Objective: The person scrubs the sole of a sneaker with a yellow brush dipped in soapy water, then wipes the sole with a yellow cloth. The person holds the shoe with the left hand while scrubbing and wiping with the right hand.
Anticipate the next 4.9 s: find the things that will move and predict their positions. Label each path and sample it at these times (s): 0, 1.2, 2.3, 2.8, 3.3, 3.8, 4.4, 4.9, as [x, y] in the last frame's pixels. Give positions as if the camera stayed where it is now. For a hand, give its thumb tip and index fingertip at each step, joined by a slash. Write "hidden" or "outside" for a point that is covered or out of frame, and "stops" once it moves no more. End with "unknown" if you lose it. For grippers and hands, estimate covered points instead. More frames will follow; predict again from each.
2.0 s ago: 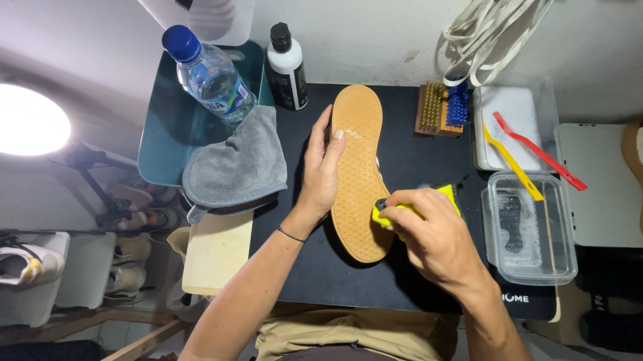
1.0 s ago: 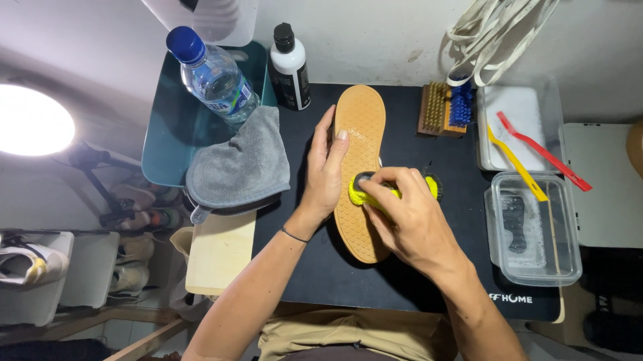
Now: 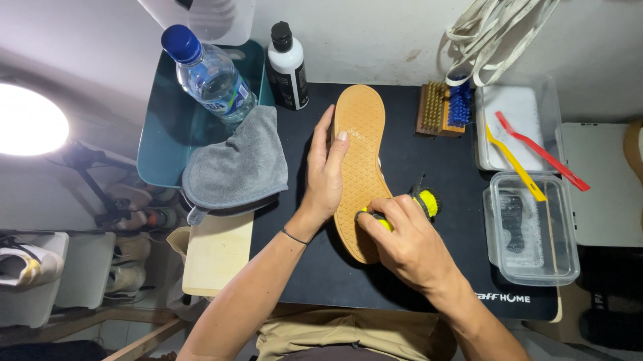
yellow cloth with dark trim: [402, 209] [407, 204] [428, 223] [427, 222] [427, 221] [430, 215] [441, 206] [423, 207]
right hand: [367, 221]/[362, 217] [378, 217]/[370, 219] [406, 238]/[395, 230] [381, 233]/[378, 229] [381, 232]/[376, 228] [373, 224]/[369, 220] [396, 201]/[391, 196] [385, 223]/[380, 219]

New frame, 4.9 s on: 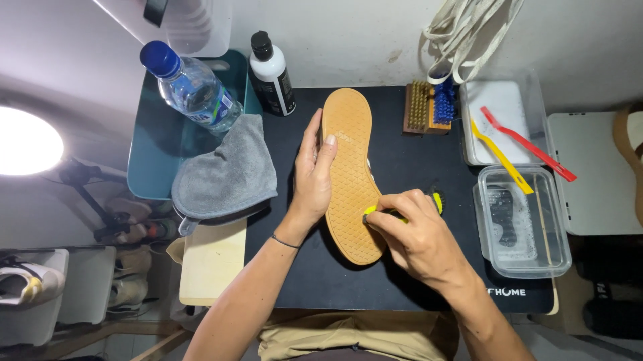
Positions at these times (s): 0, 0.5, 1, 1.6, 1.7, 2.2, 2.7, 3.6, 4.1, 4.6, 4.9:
yellow cloth with dark trim: [410, 206] [414, 197] [416, 211] [406, 205] [408, 209] [422, 217] [408, 170] [419, 207] [416, 188] [425, 202] [422, 209]
left hand: [330, 138]/[317, 111] [333, 137]/[319, 110] [334, 136]/[321, 109] [350, 145]/[326, 101] [349, 145]/[325, 101] [345, 143]/[323, 104] [333, 137]/[318, 102] stops
right hand: [373, 223]/[368, 220] [365, 210]/[361, 208] [399, 214]/[393, 210] [378, 197]/[373, 195] [381, 205]/[376, 201] [388, 247]/[381, 238] [346, 182]/[344, 178] [393, 232]/[385, 236] [374, 198]/[373, 199] [385, 233]/[382, 233] [391, 252]/[387, 253]

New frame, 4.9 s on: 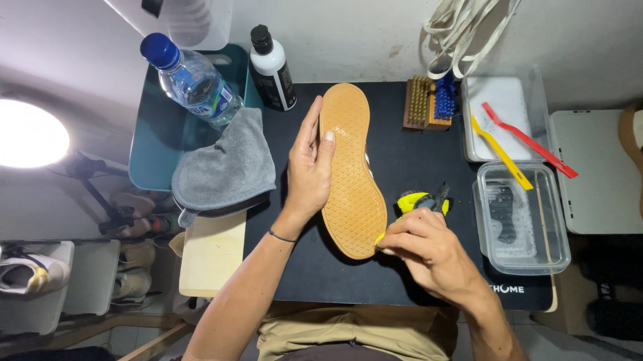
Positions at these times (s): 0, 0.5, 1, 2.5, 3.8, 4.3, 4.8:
sneaker with tan gum sole: [350, 171] [347, 173] [346, 172] [337, 167] [345, 164] [351, 165] [353, 165]
yellow cloth with dark trim: [418, 205] [416, 195] [411, 208] [363, 108] [377, 112] [386, 111] [389, 111]
left hand: [331, 134]/[319, 99] [330, 135]/[318, 101] [327, 132]/[312, 105] [320, 125]/[307, 100] [317, 135]/[307, 97] [324, 138]/[321, 95] [331, 139]/[326, 95]
right hand: [386, 247]/[382, 247] [375, 221]/[373, 219] [388, 238]/[382, 238] [369, 134]/[368, 116] [371, 145]/[365, 152] [380, 148]/[376, 163] [380, 145]/[377, 160]

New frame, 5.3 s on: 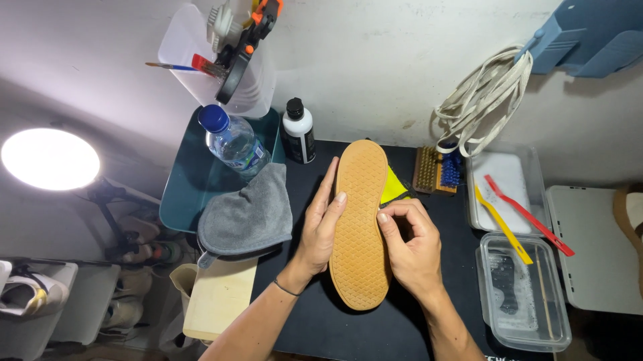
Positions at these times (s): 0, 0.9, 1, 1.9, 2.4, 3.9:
sneaker with tan gum sole: [360, 225] [359, 228] [359, 229] [370, 232] stops
yellow cloth with dark trim: [394, 187] [394, 170] stops
yellow toothbrush-style brush: [502, 224] [502, 224] [502, 224] [501, 215] [509, 239] [505, 225]
left hand: [347, 197]/[338, 160] [341, 202]/[332, 169] [340, 201]/[330, 169] [355, 206]/[345, 172] stops
right hand: [382, 213]/[381, 214] [389, 208]/[386, 198] [390, 212]/[389, 213] [500, 214]/[495, 211] [509, 237]/[499, 230] [510, 247]/[505, 219]

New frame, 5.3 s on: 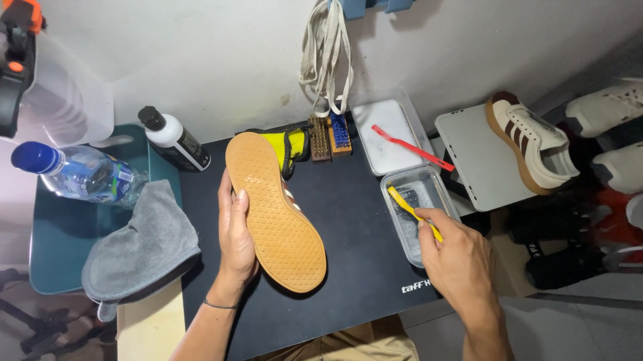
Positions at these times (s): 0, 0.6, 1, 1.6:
sneaker with tan gum sole: [271, 212] [270, 212] [270, 212] [252, 209]
yellow toothbrush-style brush: [414, 213] [417, 222] [418, 223] [354, 252]
left hand: [244, 191]/[236, 158] [249, 193]/[235, 159] [244, 195]/[228, 168] [226, 192]/[212, 162]
right hand: [426, 228]/[415, 215] [426, 237]/[419, 221] [429, 240]/[424, 222] [373, 261]/[365, 256]

